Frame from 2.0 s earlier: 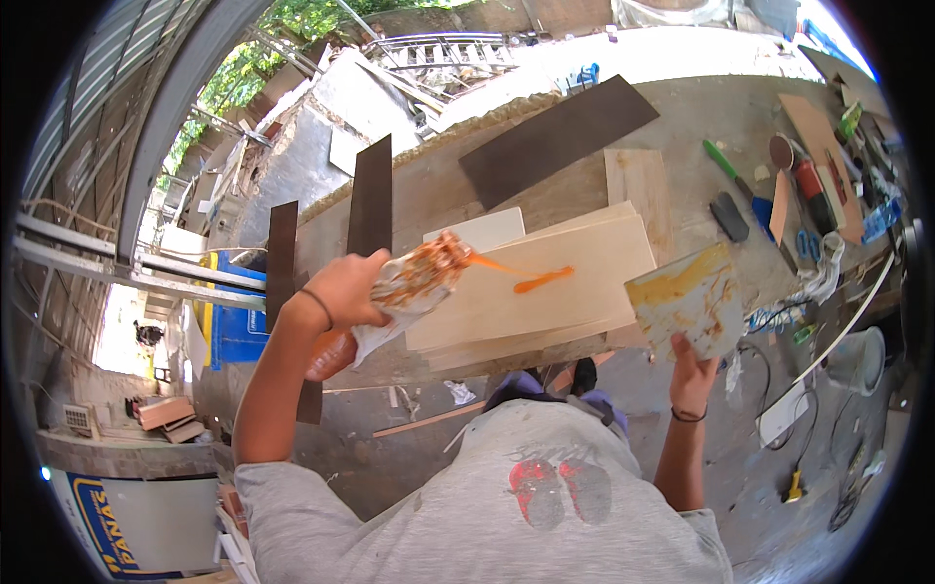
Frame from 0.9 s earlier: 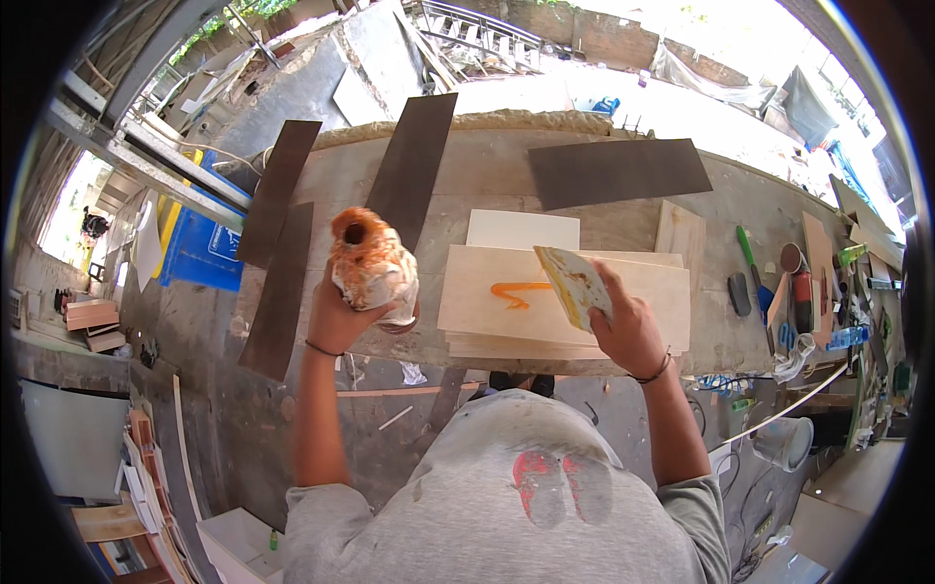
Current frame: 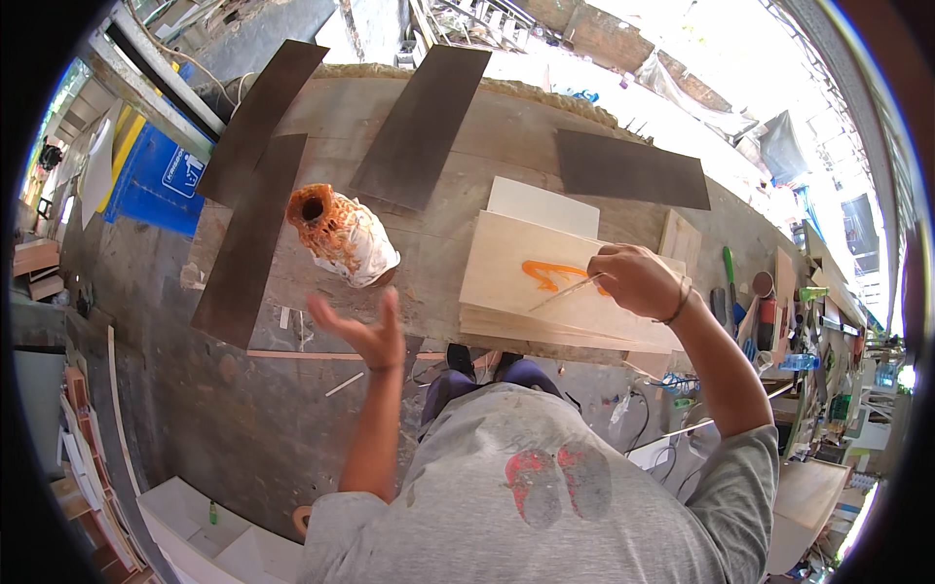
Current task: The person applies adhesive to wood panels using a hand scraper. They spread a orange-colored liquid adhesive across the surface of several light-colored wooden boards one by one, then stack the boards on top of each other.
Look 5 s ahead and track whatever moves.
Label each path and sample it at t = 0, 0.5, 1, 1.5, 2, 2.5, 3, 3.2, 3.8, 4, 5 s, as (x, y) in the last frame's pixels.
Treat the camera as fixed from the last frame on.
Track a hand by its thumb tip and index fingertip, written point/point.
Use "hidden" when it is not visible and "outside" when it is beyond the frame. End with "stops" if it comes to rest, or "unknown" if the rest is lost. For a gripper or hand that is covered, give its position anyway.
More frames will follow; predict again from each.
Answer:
glue-stained white scraper: (567, 291) (552, 263) (530, 211) (539, 214) (598, 268) (630, 243) (681, 242) (672, 265) (699, 286) (679, 328) (657, 355)
left hand: (401, 295)/(328, 292) (482, 292)/(469, 273) (480, 292)/(465, 274) (479, 294)/(464, 276) (473, 293)/(461, 276) (457, 292)/(445, 276) (445, 289)/(434, 276) (438, 289)/(428, 276) (441, 286)/(433, 273) (444, 287)/(437, 275) (452, 287)/(446, 275)
right hand: (603, 281)/(597, 277) (569, 257)/(561, 228) (549, 215)/(551, 187) (560, 218)/(564, 191) (614, 254)/(617, 223) (649, 246)/(655, 225) (690, 255)/(697, 237) (685, 275)/(692, 256) (705, 293)/(712, 284) (688, 331)/(696, 328) (679, 370)/(672, 358)

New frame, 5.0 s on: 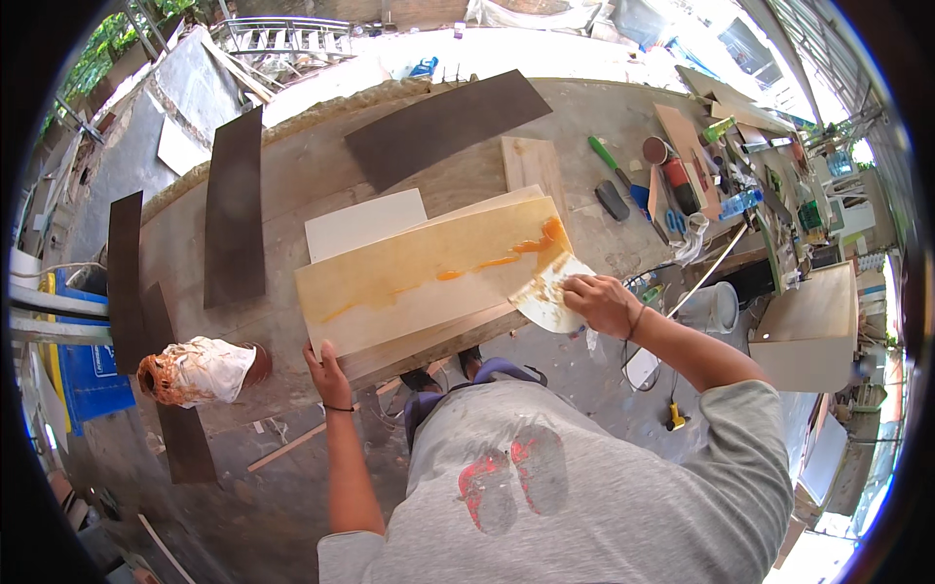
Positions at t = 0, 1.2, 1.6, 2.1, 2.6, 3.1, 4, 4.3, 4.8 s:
glue-stained white scraper: (552, 296) (495, 331) (451, 347) (382, 325) (336, 293) (321, 286) (418, 345) (604, 235) (624, 221)
light plywood board: (435, 274) (433, 281) (425, 276) (400, 285) (386, 300) (386, 300) (425, 281) (434, 274) (499, 245)
left hand: (322, 343)/(317, 333) (323, 345)/(319, 335) (326, 344)/(322, 329) (323, 371)/(324, 348) (313, 373)/(334, 350) (304, 401)/(313, 377) (331, 370)/(318, 334) (326, 367)/(320, 335) (411, 362)/(406, 330)
right hand: (586, 298)/(570, 291) (540, 325)/(508, 314) (493, 340)/(463, 326) (428, 333)/(406, 319) (377, 310)/(363, 302) (349, 309)/(342, 300) (467, 358)/(446, 338) (619, 252)/(612, 231) (645, 229)/(631, 216)

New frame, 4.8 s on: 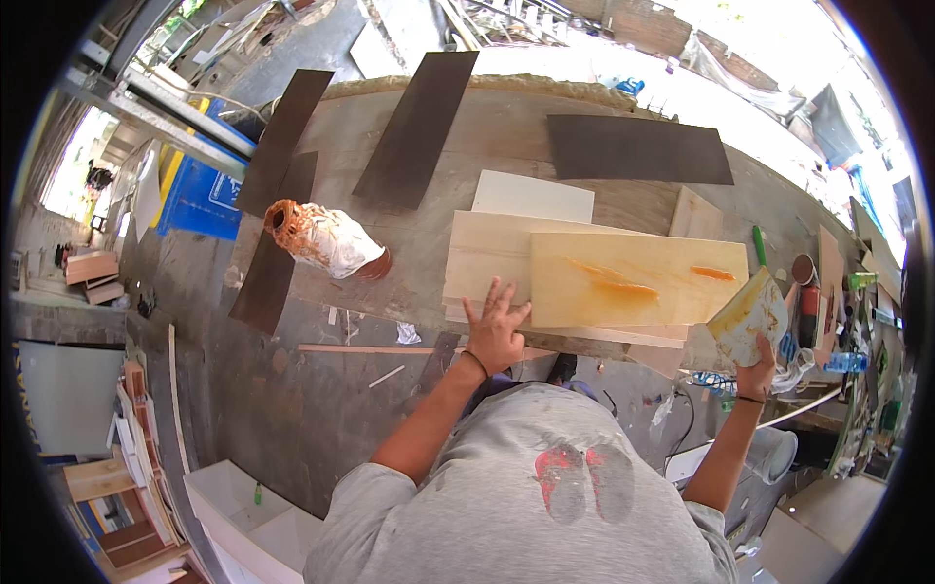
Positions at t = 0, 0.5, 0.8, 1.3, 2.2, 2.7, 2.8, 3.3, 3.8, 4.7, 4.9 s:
glue-stained white scraper: (749, 320) (755, 309) (756, 315) (746, 321) (714, 267) (708, 262) (683, 270) (726, 266) (613, 292) (578, 337) (631, 313)
light plywood board: (640, 280) (640, 280) (640, 280) (640, 280) (639, 284) (654, 282) (659, 284) (652, 281) (659, 278) (659, 278) (668, 281)
left hand: (513, 335)/(524, 307) (532, 260)/(525, 231) (447, 296)/(421, 280) (452, 242)/(429, 232) (555, 344)/(534, 294) (536, 333)/(516, 284) (544, 340)/(523, 292) (541, 334)/(526, 298) (540, 333)/(526, 298) (539, 330)/(535, 294) (561, 339)/(555, 303)
right hand: (763, 336)/(757, 318) (769, 326)/(765, 310) (768, 333)/(767, 315) (759, 345)/(762, 326) (710, 290)/(711, 282) (717, 286)/(715, 273) (690, 300)/(693, 281) (727, 287)/(728, 275) (630, 314)/(610, 305) (601, 368)/(592, 345) (666, 352)/(649, 314)

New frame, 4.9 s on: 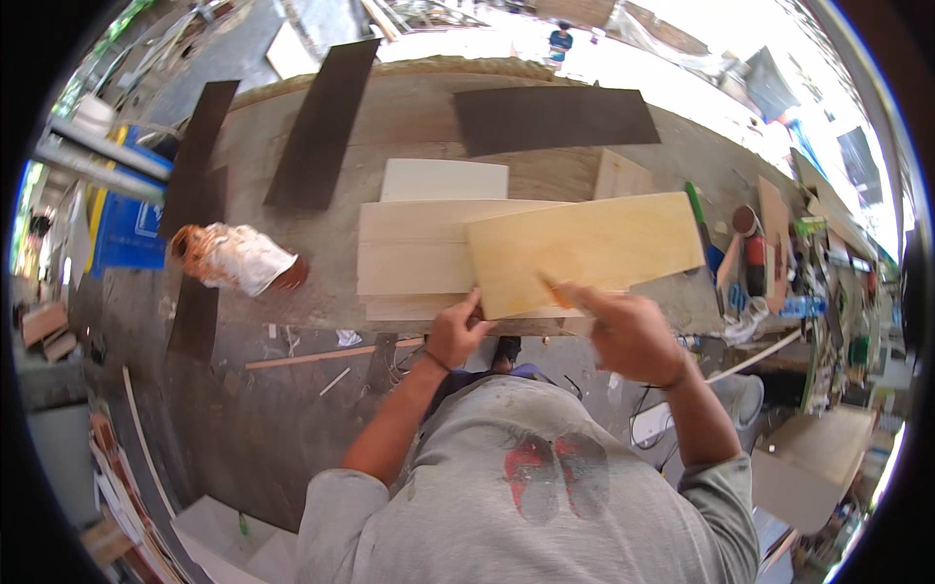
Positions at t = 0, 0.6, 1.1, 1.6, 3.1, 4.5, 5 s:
glue-stained white scraper: (555, 289) (552, 185) (547, 168) (396, 228) (670, 364) (663, 398) (687, 444)
light plywood board: (587, 253) (550, 283) (550, 283) (550, 283) (664, 260) (667, 254) (715, 233)
left hand: (490, 323)/(479, 286) (450, 230)/(417, 203) (493, 271)/(486, 252) (460, 352)/(463, 337) (515, 220)/(557, 235) (535, 223)/(561, 219) (581, 208)/(603, 196)
right hand: (600, 327)/(576, 288) (576, 245)/(565, 188) (575, 224)/(578, 157) (448, 255)/(406, 224) (680, 385)/(684, 354) (669, 421)/(673, 395) (684, 465)/(690, 447)

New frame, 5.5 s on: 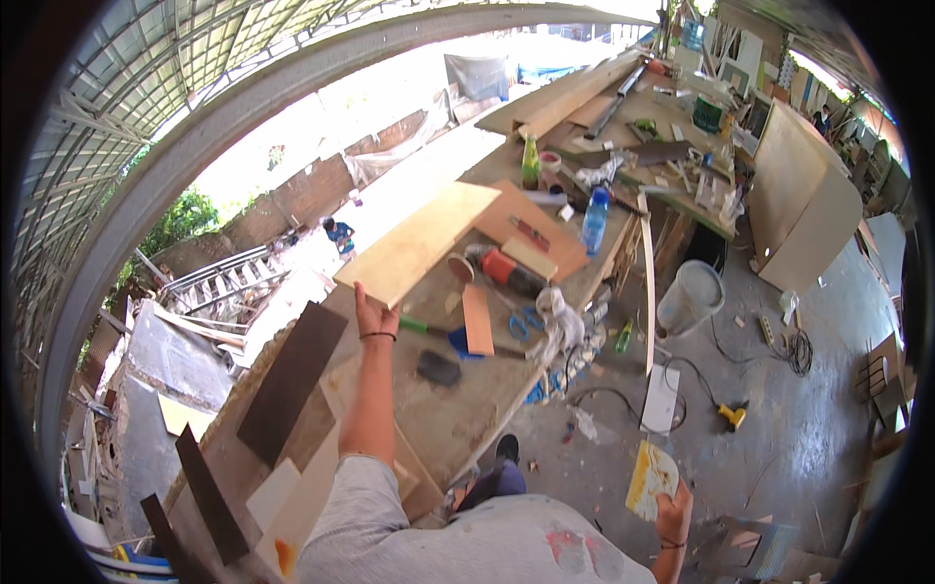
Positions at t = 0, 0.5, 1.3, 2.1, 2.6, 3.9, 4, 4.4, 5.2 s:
glue-stained white scraper: (652, 480) (644, 414) (641, 379) (612, 416) (473, 456) (288, 544) (288, 545) (236, 528) (266, 498)
light plywood board: (419, 242) (439, 231) stops
left hand: (353, 282)/(371, 269) (370, 275)/(388, 267) (417, 352)/(393, 349) (330, 453)/(304, 465) (376, 480)/(346, 465) (314, 572)/(309, 569) (314, 573)/(308, 569) unknown
right hand: (664, 493)/(662, 469) (659, 423)/(653, 406) (661, 385)/(651, 367) (634, 420)/(622, 401) (496, 465)/(486, 441) (283, 529)/(267, 527) (283, 532)/(266, 528) (240, 520)/(226, 507) (274, 489)/(261, 476)

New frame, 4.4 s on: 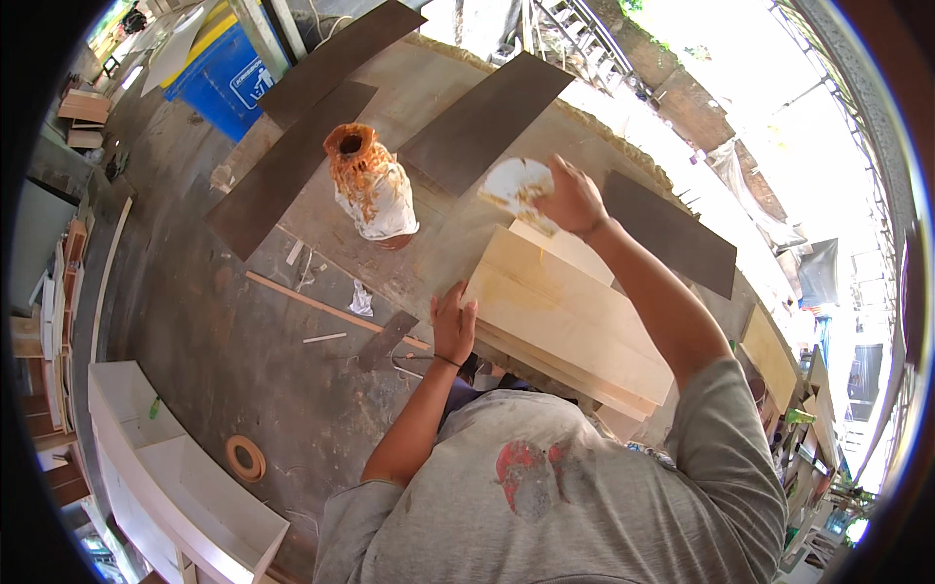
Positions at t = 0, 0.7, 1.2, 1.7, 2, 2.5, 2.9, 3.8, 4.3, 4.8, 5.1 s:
glue-stained white scraper: (517, 190) (584, 242) (643, 267) (660, 304) (682, 303) (705, 339) (679, 412) (647, 356) (643, 393) (605, 341) (545, 366)
right hand: (540, 202)/(551, 178) (606, 259)/(617, 240) (657, 282)/(670, 268) (674, 318)/(686, 301) (691, 319)/(705, 309) (710, 349)/(722, 342) (685, 412)/(695, 417) (663, 379)/(655, 363) (660, 422)/(649, 399) (622, 379)/(614, 351) (577, 393)/(563, 365)

